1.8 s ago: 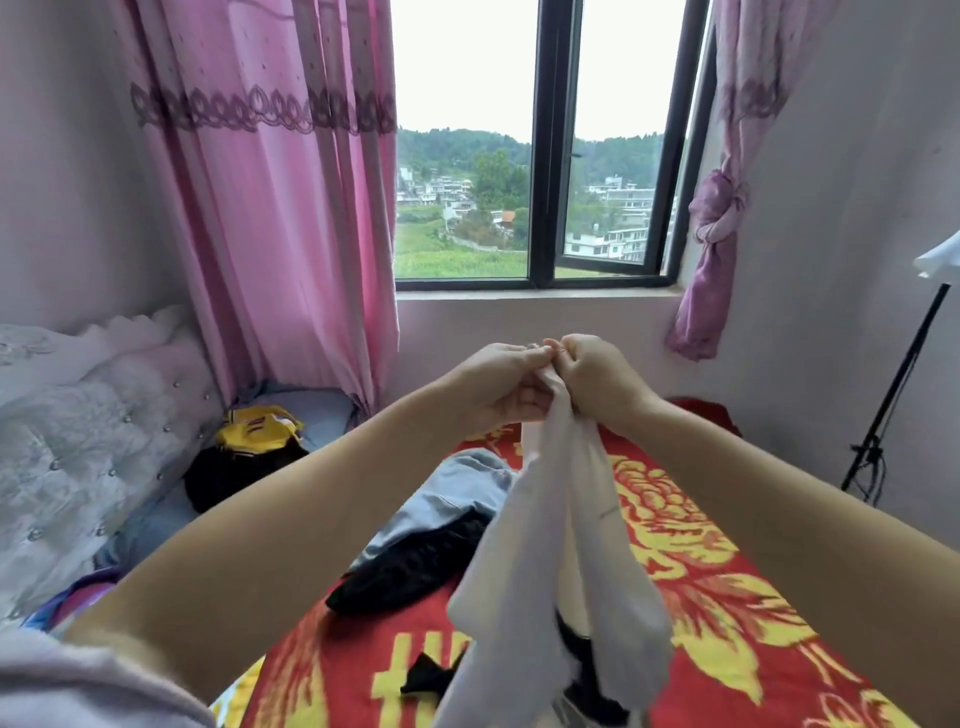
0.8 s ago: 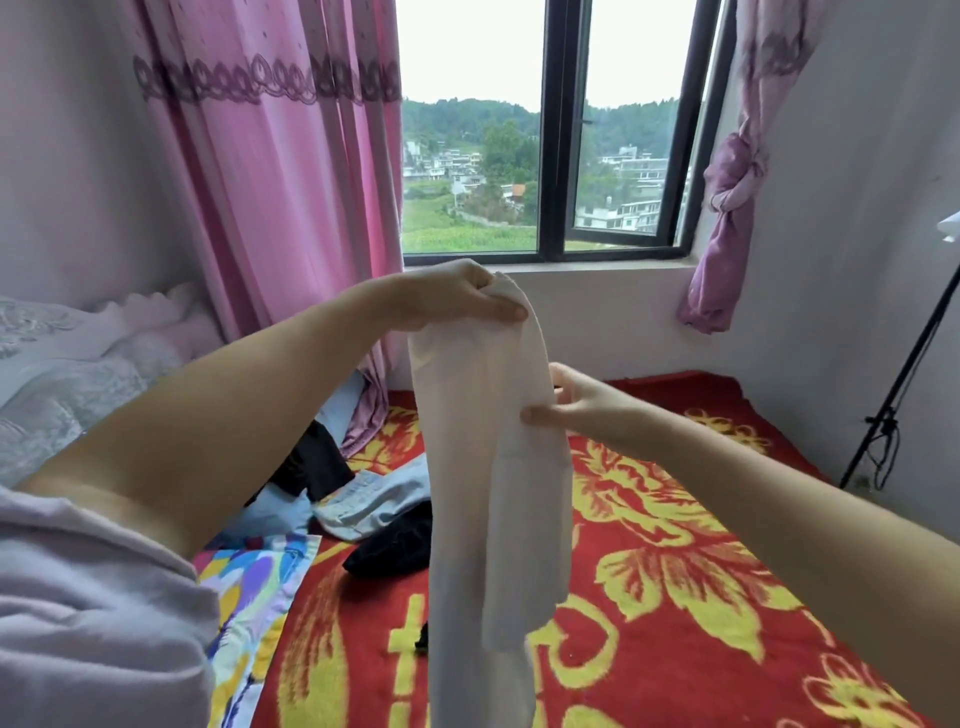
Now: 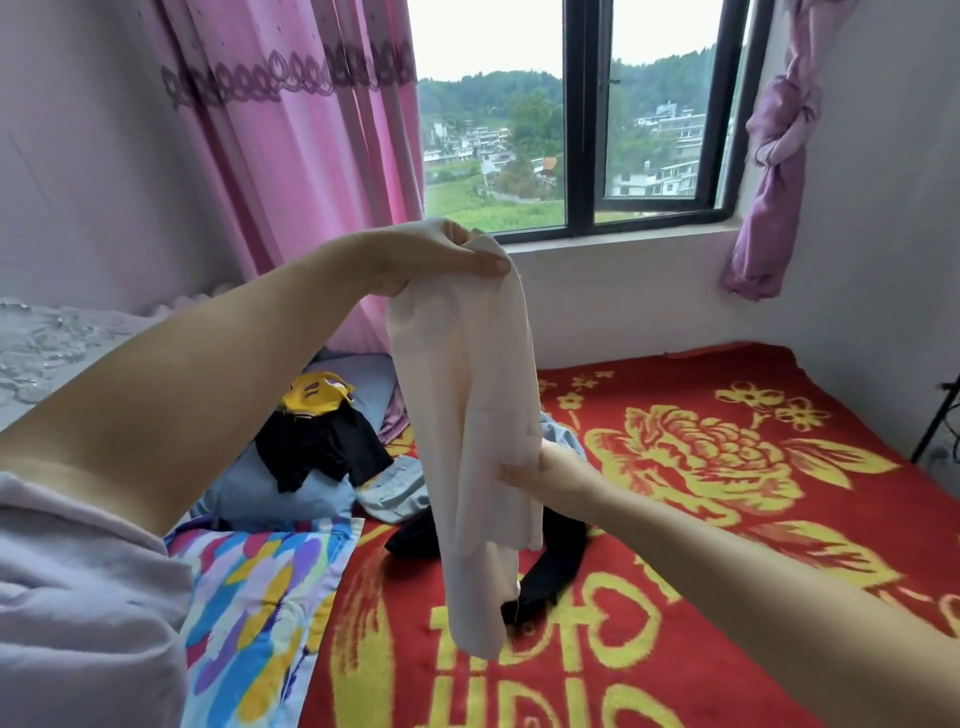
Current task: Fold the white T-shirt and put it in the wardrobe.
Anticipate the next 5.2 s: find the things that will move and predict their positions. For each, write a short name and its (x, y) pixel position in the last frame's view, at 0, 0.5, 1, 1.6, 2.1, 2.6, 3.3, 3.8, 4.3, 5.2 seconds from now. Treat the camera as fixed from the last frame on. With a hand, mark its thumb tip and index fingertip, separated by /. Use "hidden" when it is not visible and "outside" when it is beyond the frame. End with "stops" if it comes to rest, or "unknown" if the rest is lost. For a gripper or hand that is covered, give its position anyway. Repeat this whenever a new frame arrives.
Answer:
white printed T-shirt: (474, 428) (604, 459) (808, 423) (635, 685) (635, 670) (640, 670) (657, 681) (647, 694) (646, 697) (641, 700)
left hand: (503, 271)/(494, 284) (592, 301)/(573, 312) (724, 300)/(681, 310) outside outside outside outside outside outside outside
right hand: (496, 466)/(490, 460) (728, 398)/(742, 432) (940, 372)/outside outside outside (765, 589)/(759, 577) (821, 639)/(839, 654) outside outside outside

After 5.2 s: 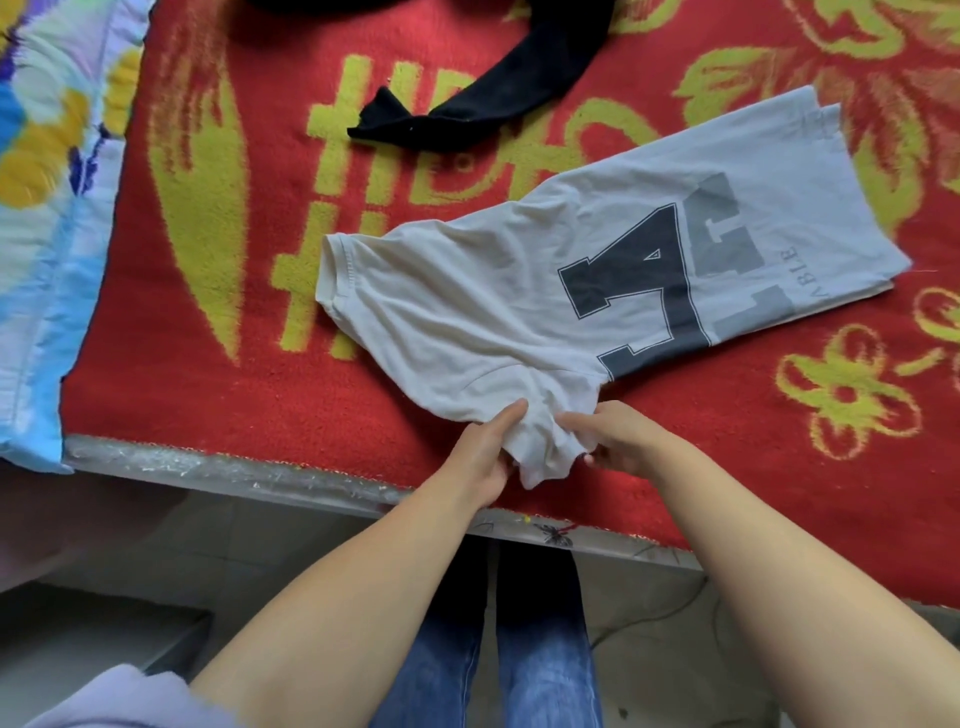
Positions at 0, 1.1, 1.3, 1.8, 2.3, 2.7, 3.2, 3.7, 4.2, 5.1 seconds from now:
white printed T-shirt: (600, 278) (604, 263) (619, 255) (699, 249) (683, 247) (629, 330) (654, 307) (661, 280) (655, 280) (634, 319)
left hand: (527, 405)/(535, 403) (363, 298)/(316, 295) (376, 265)/(369, 244) (520, 228)/(504, 193) (491, 262)/(496, 270) (445, 417)/(478, 374) (518, 310)/(524, 321) (560, 232)/(548, 252) (539, 320)/(597, 299) (560, 231)/(550, 244)
right hand: (554, 420)/(557, 429) (452, 431)/(450, 358) (484, 397)/(460, 350) (642, 359)/(689, 334) (604, 378)/(573, 330) (562, 522)/(565, 444) (680, 415)/(657, 404) (726, 338)/(733, 337) (644, 404)/(651, 335) (745, 319)/(744, 332)

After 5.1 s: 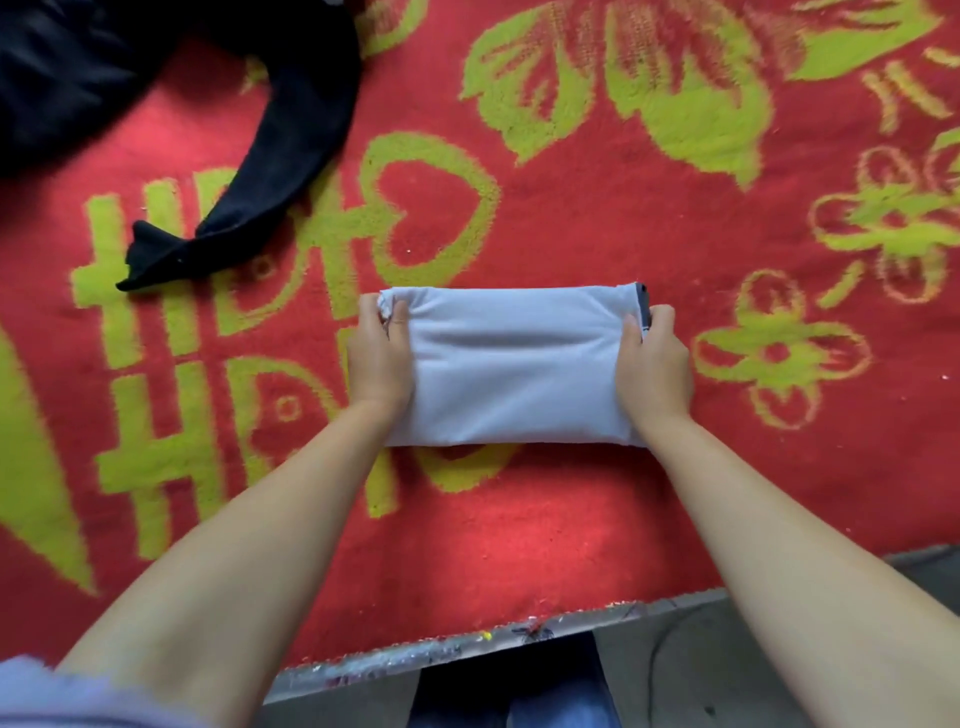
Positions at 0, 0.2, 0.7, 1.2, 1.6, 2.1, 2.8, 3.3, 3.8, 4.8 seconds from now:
white printed T-shirt: (516, 365) (515, 365) (515, 349) (244, 402) outside hidden outside outside outside hidden
left hand: (394, 304)/(391, 320) (398, 313)/(357, 299) (452, 396)/(486, 347) (46, 541)/(126, 377) unknown
right hand: (633, 317)/(641, 328) (623, 324)/(652, 293) (573, 395)/(524, 348) (350, 411)/(235, 371) unknown

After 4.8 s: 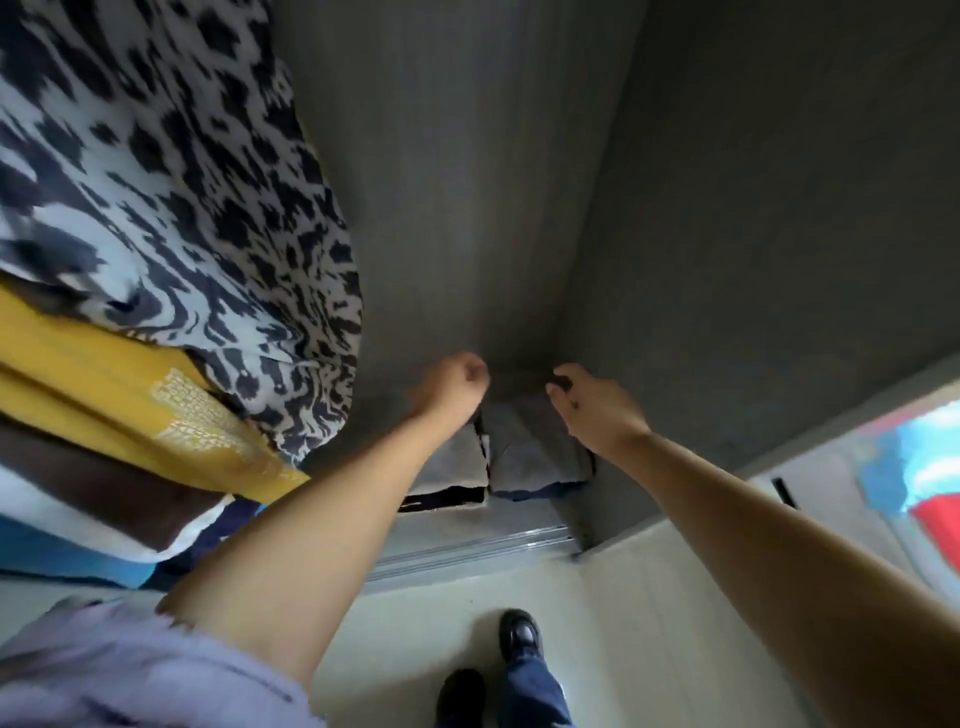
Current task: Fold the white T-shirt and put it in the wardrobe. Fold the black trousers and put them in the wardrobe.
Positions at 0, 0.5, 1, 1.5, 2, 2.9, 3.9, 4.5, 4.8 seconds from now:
left hand: (480, 369)/(488, 376) (941, 631)/(919, 627) outside outside outside outside outside outside unknown
right hand: (550, 381)/(554, 364) outside outside outside outside outside unknown

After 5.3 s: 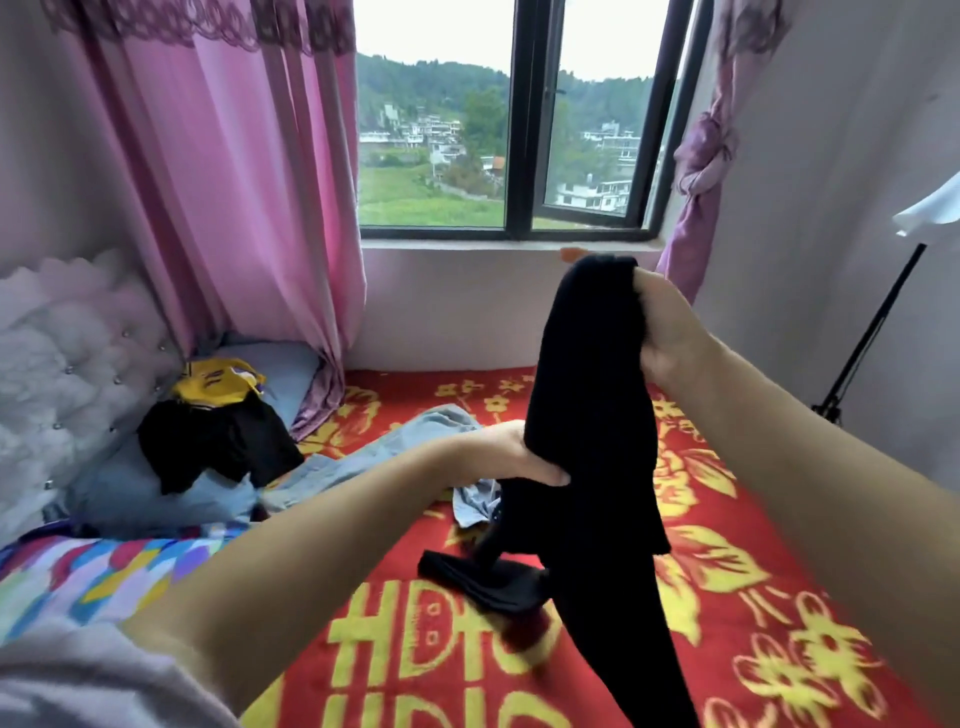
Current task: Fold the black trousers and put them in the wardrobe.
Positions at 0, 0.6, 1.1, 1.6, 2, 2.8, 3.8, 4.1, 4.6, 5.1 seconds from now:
black long-sleeved garment: (593, 465) (523, 523) (528, 543) (529, 506) (545, 522) (558, 515) (691, 490) (619, 531) (531, 644) (554, 643)
left hand: (555, 489)/(559, 470) (575, 405)/(588, 390) (492, 417)/(502, 413) (435, 435)/(452, 428) (448, 405)/(462, 407) (544, 366)/(571, 306) (647, 352)/(641, 346) (516, 488)/(525, 477) outside outside
right hand: (584, 271)/(562, 256) (558, 437)/(536, 415) (518, 422)/(512, 407) (574, 340)/(593, 375) (592, 341)/(617, 382) (579, 394)/(552, 385) (736, 426)/(747, 394) (623, 546)/(615, 506) outside (732, 690)/(730, 684)

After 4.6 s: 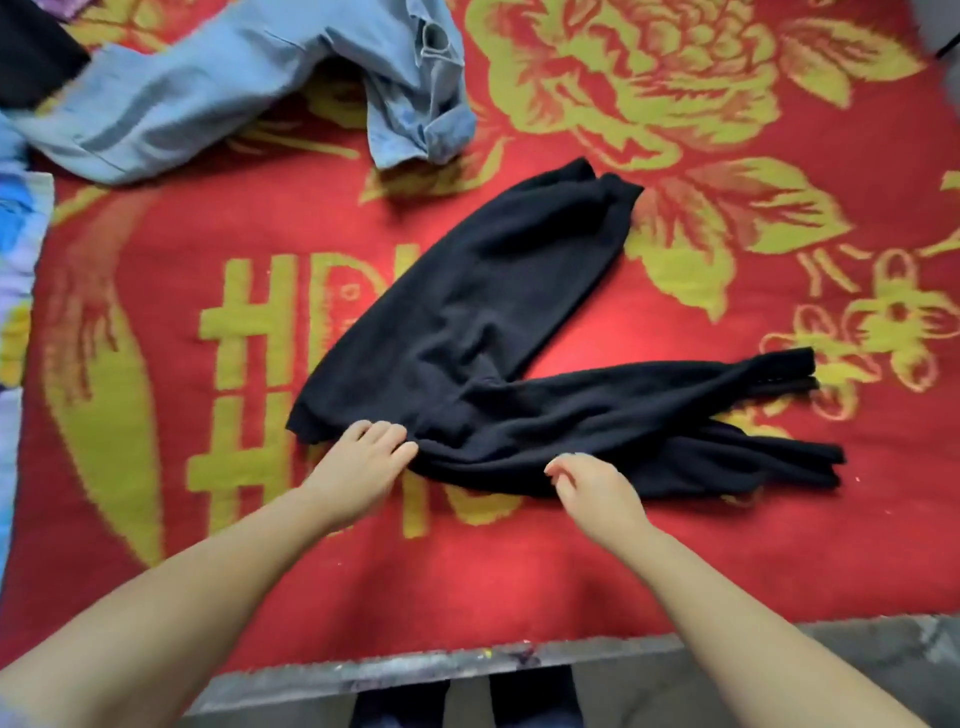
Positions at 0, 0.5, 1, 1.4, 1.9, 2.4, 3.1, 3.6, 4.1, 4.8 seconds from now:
black long-sleeved garment: (480, 345) (498, 342) (482, 337) (474, 326) (474, 336) (471, 332) (471, 398) (505, 351) (504, 343) (508, 343)
left hand: (380, 471)/(394, 462) (514, 470)/(536, 453) (488, 526)/(511, 464) (513, 459)/(514, 450) (460, 471)/(469, 456) (356, 386)/(359, 355) (350, 448)/(322, 457) (453, 370)/(448, 324) (421, 395)/(470, 374) (498, 362)/(508, 301)
right hand: (561, 476)/(546, 469) (759, 382)/(757, 374) (745, 517)/(742, 455) (748, 408)/(748, 394) (534, 253)/(521, 209) (456, 505)/(438, 426) (520, 547)/(487, 543) (586, 399)/(609, 371) (522, 446)/(502, 392) (505, 373)/(524, 309)

